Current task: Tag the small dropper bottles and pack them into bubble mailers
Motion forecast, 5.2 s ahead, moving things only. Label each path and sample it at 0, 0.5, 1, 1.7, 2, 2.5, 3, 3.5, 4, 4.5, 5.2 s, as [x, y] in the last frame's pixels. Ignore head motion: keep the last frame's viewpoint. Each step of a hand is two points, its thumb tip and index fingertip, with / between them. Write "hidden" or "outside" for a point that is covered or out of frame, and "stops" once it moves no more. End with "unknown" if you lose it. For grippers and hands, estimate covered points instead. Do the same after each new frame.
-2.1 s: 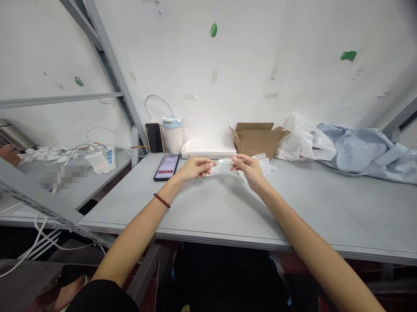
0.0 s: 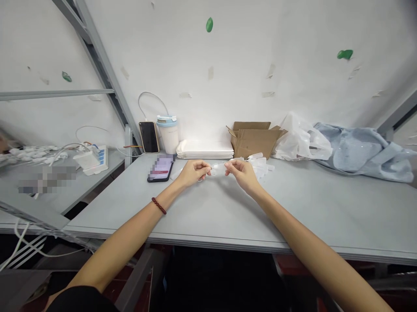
small clear dropper bottle with white cap: [220, 166] [219, 162] [221, 164] [221, 168] [221, 168] [221, 165] [191, 158] [190, 162] stops
small clear dropper bottle with white cap: hidden hidden hidden hidden hidden hidden hidden hidden [233, 173] [220, 165] [219, 167]
small clear dropper bottle with white cap: hidden hidden hidden hidden hidden hidden hidden hidden hidden [233, 181] [229, 191]
left hand: [213, 169]/[211, 172] [212, 162]/[212, 167] [214, 164]/[210, 171] [215, 168]/[212, 175] [214, 168]/[212, 174] [212, 163]/[211, 170] [195, 155]/[194, 163] [187, 155]/[188, 161] [193, 161]/[197, 162] [209, 163]/[211, 165] [212, 165]/[210, 165]
right hand: [225, 163]/[225, 169] [226, 160]/[226, 165] [227, 159]/[226, 165] [226, 162]/[226, 170] [226, 161]/[225, 168] [228, 158]/[227, 162] [236, 171]/[237, 169] [235, 176]/[237, 170] [234, 177]/[235, 174] [226, 165]/[223, 170] [221, 169]/[218, 170]

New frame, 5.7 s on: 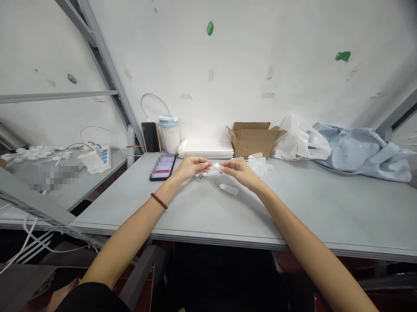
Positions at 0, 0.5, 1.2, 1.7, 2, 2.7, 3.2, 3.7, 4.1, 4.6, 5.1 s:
small clear dropper bottle with white cap: [219, 166] [218, 167] [217, 171] [217, 172] [217, 173] [217, 173] [216, 174] [198, 158] [198, 160] hidden hidden
small clear dropper bottle with white cap: [229, 189] [229, 189] [229, 189] [229, 189] [229, 189] [229, 189] [229, 189] [229, 189] [226, 177] [223, 169] [221, 169]
left hand: [213, 164]/[210, 164] [212, 165]/[211, 165] [210, 170]/[212, 171] [212, 172]/[213, 174] [213, 173]/[213, 175] [215, 171]/[210, 177] [216, 175]/[211, 181] [194, 155]/[193, 161] [202, 158]/[200, 162] [211, 163]/[208, 171] [214, 167]/[211, 173]
right hand: [221, 168]/[218, 170] [221, 168]/[218, 170] [218, 169]/[217, 177] [220, 172]/[215, 175] [219, 173]/[214, 175] [220, 173]/[215, 176] [219, 175]/[215, 178] [220, 184]/[223, 163] [222, 183]/[221, 179] [221, 173]/[221, 170] [219, 173]/[219, 169]

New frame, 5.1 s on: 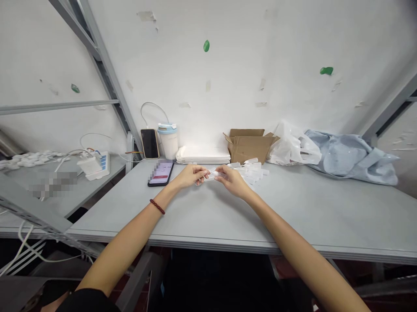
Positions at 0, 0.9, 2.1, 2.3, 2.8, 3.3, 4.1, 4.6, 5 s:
small clear dropper bottle with white cap: [218, 174] [217, 174] [216, 176] [215, 177] [214, 174] [214, 179] [193, 167] hidden hidden
small clear dropper bottle with white cap: hidden hidden hidden hidden hidden hidden [249, 187] [251, 185] [236, 174]
left hand: [211, 172]/[208, 178] [211, 171]/[209, 177] [211, 175]/[210, 182] [210, 176]/[211, 182] [210, 174]/[209, 176] [211, 179]/[211, 183] [192, 168]/[192, 174] [194, 166]/[195, 171] [204, 166]/[205, 169]
right hand: [216, 177]/[216, 174] [216, 177]/[216, 174] [217, 180]/[215, 177] [217, 179]/[215, 177] [215, 177]/[214, 174] [218, 181]/[215, 180] [243, 181]/[247, 181] [249, 188]/[249, 184] [241, 183]/[242, 184]

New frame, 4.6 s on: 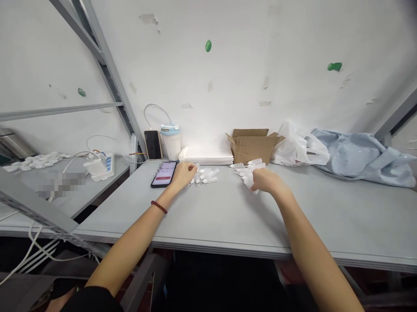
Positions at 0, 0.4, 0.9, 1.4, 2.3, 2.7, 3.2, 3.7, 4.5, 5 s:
small clear dropper bottle with white cap: [254, 188] [239, 177] [222, 180] [218, 178] [217, 177] [217, 177] [219, 177] [218, 179] stops
left hand: [196, 168]/[197, 173] [206, 169]/[207, 171] [212, 167]/[212, 171] [212, 172]/[211, 171] [211, 171]/[209, 168] [211, 171]/[208, 168] [212, 172]/[207, 167] [212, 174]/[208, 169] [212, 170]/[210, 174] [210, 171]/[210, 176]
right hand: [253, 190]/[253, 187] [244, 186]/[245, 187] [227, 187]/[223, 187] [224, 183]/[220, 187] [221, 182]/[218, 184] [222, 181]/[219, 183] [221, 178]/[221, 183] [219, 181]/[219, 184] stops

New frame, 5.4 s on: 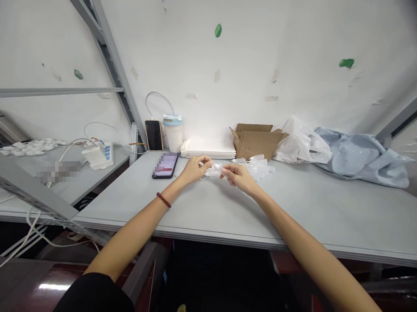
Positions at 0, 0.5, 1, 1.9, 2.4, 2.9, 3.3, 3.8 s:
small clear dropper bottle with white cap: [219, 168] [203, 160] hidden hidden hidden hidden hidden hidden
left hand: [214, 162]/[212, 167] [202, 159]/[201, 164] [199, 158]/[200, 161] [196, 155]/[199, 156] [208, 160]/[210, 159] [221, 161]/[222, 165] stops
right hand: [221, 169]/[221, 174] [236, 160]/[236, 160] [242, 160]/[239, 162] [239, 161]/[236, 158] [233, 167]/[229, 158] [235, 167]/[231, 163] [233, 170]/[227, 166] [233, 170]/[227, 166]

